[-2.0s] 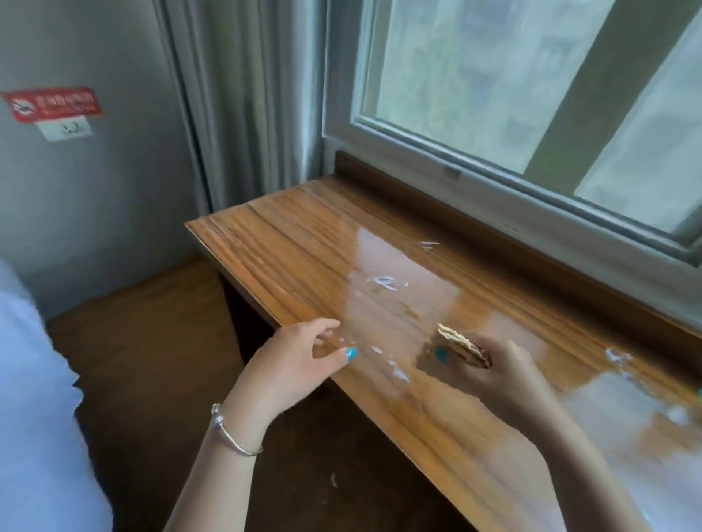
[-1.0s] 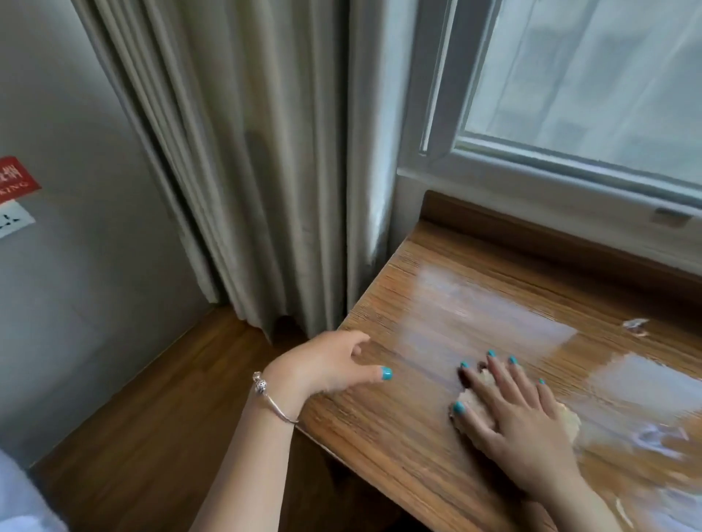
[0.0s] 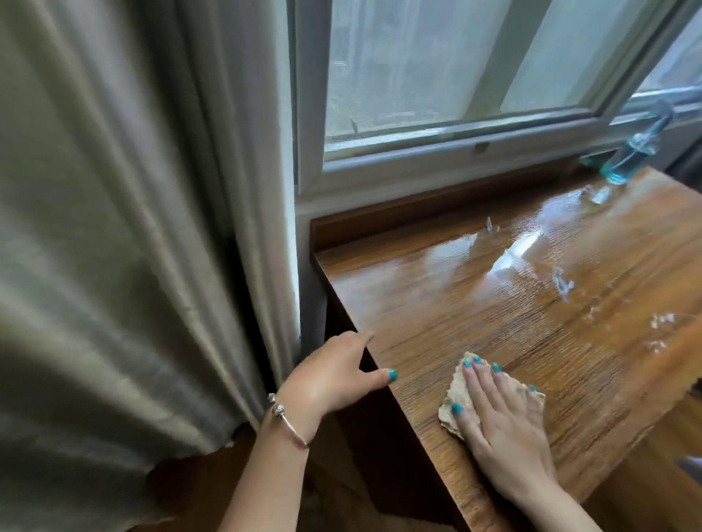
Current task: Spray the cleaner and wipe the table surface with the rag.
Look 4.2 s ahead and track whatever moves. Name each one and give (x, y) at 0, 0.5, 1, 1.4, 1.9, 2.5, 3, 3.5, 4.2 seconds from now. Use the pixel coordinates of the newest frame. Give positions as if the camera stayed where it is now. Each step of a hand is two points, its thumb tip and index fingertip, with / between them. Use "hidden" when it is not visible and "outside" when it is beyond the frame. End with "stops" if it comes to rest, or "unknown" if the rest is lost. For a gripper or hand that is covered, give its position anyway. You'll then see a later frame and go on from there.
beige cleaning rag: (486, 397) (413, 277) (353, 268) (395, 320) (439, 395) (491, 471) (507, 477) (534, 438) (544, 399)
left hand: (397, 370)/(380, 327) (374, 266)/(382, 226) (288, 267)/(312, 225) (299, 271)/(310, 228) (320, 272)/(332, 232) (424, 340)/(436, 302) (446, 349)/(433, 311) (446, 344)/(431, 306) (439, 323)/(419, 297)
right hand: (463, 403)/(474, 360) (393, 272)/(406, 250) (332, 252)/(359, 239) (377, 308)/(412, 303) (423, 375)/(462, 378) (471, 450)/(514, 445) (481, 464)/(496, 423) (505, 438)/(506, 394) (537, 414)/(506, 377)

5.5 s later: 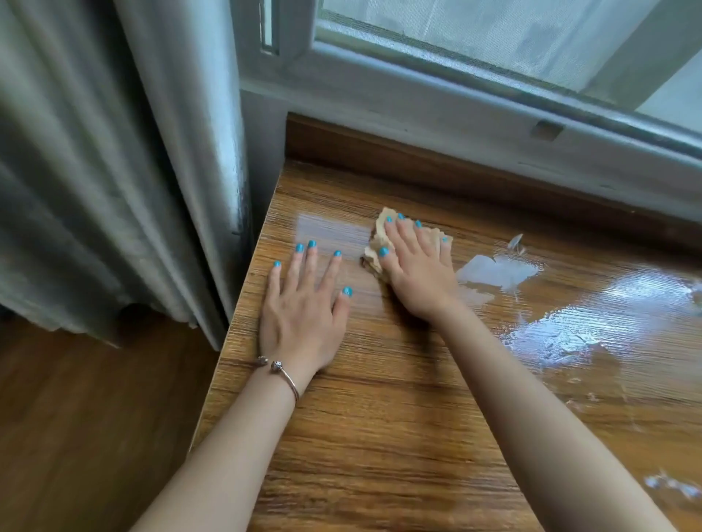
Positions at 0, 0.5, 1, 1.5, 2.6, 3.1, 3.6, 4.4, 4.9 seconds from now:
beige cleaning rag: (404, 243) (422, 242) (427, 299) (430, 389) (534, 516) (558, 478) (546, 360) (535, 291) (539, 283)
left hand: (343, 286)/(336, 245) (381, 314)/(373, 268) (377, 307)/(371, 269) (344, 408)/(326, 356) (480, 431)/(475, 377) (483, 424)/(470, 369) (484, 307)/(470, 271) (490, 309)/(472, 270) (490, 306)/(473, 267)
right hand: (388, 248)/(389, 219) (409, 246)/(408, 216) (412, 309)/(406, 270) (413, 405)/(405, 352) (517, 527)/(509, 464) (543, 490)/(527, 433) (531, 368)/(518, 325) (527, 294)/(516, 263) (529, 285)/(515, 254)

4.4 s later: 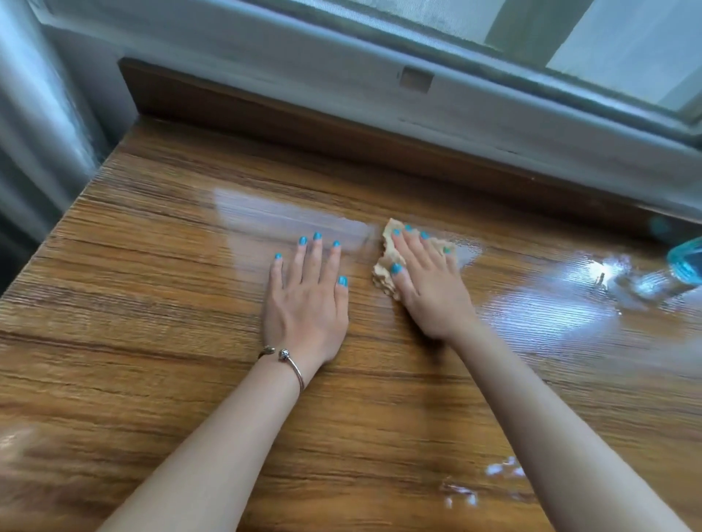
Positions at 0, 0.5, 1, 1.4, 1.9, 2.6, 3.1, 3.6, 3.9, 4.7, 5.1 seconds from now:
beige cleaning rag: (411, 260) (413, 251) (372, 193) (372, 193) (354, 192) (383, 273) (426, 216) (465, 228) (475, 311) (486, 262) (516, 317)
left hand: (341, 277)/(333, 236) (342, 274)/(333, 232) (340, 271)/(313, 227) (275, 273)/(241, 223) (273, 273)/(245, 228) (320, 311)/(299, 262) (322, 311)/(298, 260) (399, 349)/(378, 292) (395, 345)/(377, 293) (400, 362)/(386, 316) (402, 362)/(392, 313)
right hand: (397, 263)/(396, 231) (397, 252)/(394, 220) (354, 195)/(356, 170) (353, 194)/(354, 167) (335, 189)/(338, 159) (367, 278)/(360, 244) (408, 211)/(409, 185) (454, 222)/(444, 197) (465, 318)/(446, 286) (470, 268)/(462, 237) (503, 318)/(494, 282)

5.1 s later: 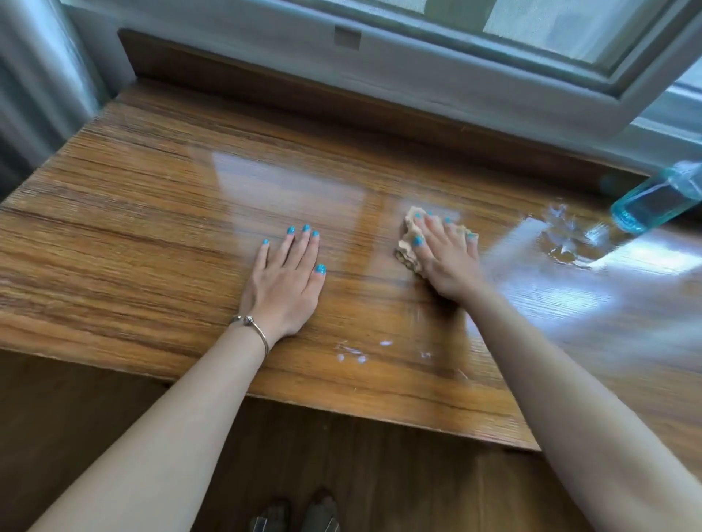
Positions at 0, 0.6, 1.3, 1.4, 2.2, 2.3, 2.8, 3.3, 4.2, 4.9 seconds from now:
beige cleaning rag: (432, 241) (368, 286) (401, 347) (400, 321) (450, 289) (454, 262) (479, 290) (402, 391) (455, 216) (503, 332)
left hand: (317, 262)/(314, 225) (288, 305)/(290, 265) (290, 305)/(289, 262) (289, 305)/(288, 263) (345, 280)/(348, 245) (344, 281)/(348, 245) (326, 295)/(331, 257) (238, 300)/(243, 258) (397, 248)/(393, 219) (443, 301)/(435, 262)
right hand: (418, 240)/(416, 213) (346, 290)/(349, 257) (381, 341)/(379, 303) (381, 319)/(389, 285) (430, 286)/(429, 257) (434, 259)/(437, 232) (459, 288)/(464, 260) (379, 393)/(382, 349) (436, 218)/(433, 194) (485, 349)/(466, 317)

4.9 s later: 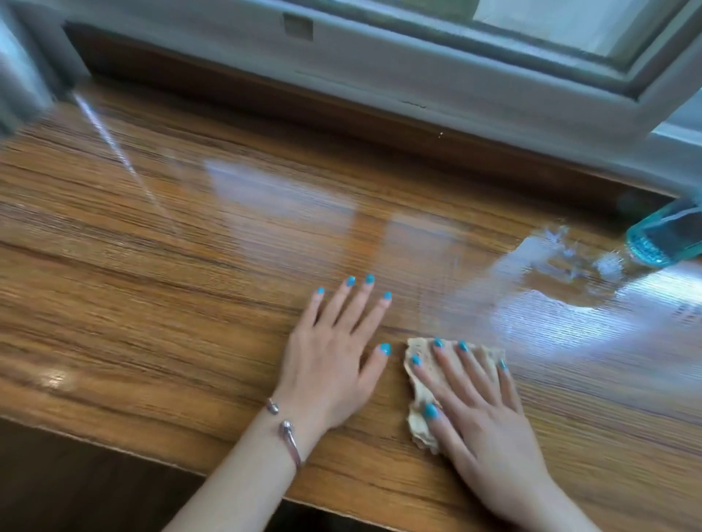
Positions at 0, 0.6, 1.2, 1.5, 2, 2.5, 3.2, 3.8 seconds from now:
beige cleaning rag: (452, 386) (451, 395) (518, 276) (537, 301) (572, 265) (579, 262) (570, 242) (540, 341)
left hand: (381, 343)/(381, 293) (428, 313)/(439, 273) (482, 264)/(467, 225) (498, 269)/(479, 230) (530, 283)/(528, 242) (539, 276)/(526, 239) (498, 307)/(492, 266) (431, 432)/(424, 371)
right hand: (427, 407)/(412, 362) (426, 408)/(415, 363) (502, 284)/(488, 252) (521, 316)/(506, 278) (556, 273)/(550, 242) (564, 272)/(555, 240) (549, 245)/(544, 217) (517, 343)/(516, 307)

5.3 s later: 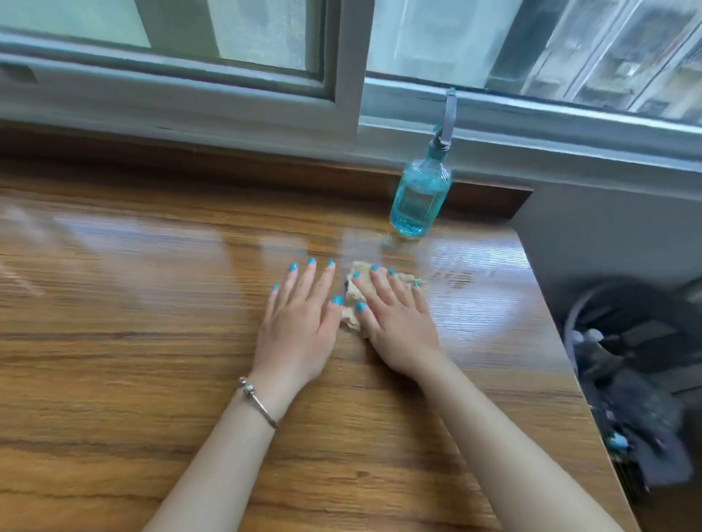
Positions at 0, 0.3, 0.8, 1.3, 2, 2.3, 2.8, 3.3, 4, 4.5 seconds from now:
beige cleaning rag: (381, 294) (448, 298) (445, 296) (405, 222) (380, 312) (404, 277) (391, 391) (509, 435) (466, 358) (471, 311)
teal spray bottle: (422, 192) (422, 192) (395, 177) (274, 177) stops
left hand: (334, 297)/(329, 257) (423, 237)/(402, 188) (410, 193)/(391, 142) (297, 192)/(268, 140) (297, 334)/(283, 279) (294, 385)/(302, 328) outside/(272, 489) (362, 531)/(353, 459) (424, 366)/(415, 316) (396, 333)/(380, 283)
right hand: (362, 304)/(356, 274) (431, 302)/(422, 272) (425, 302)/(422, 270) (390, 222)/(383, 204) (366, 325)/(352, 294) (389, 281)/(385, 255) (368, 410)/(353, 367) (496, 444)/(475, 395) (442, 364)/(438, 326) (453, 314)/(449, 283)

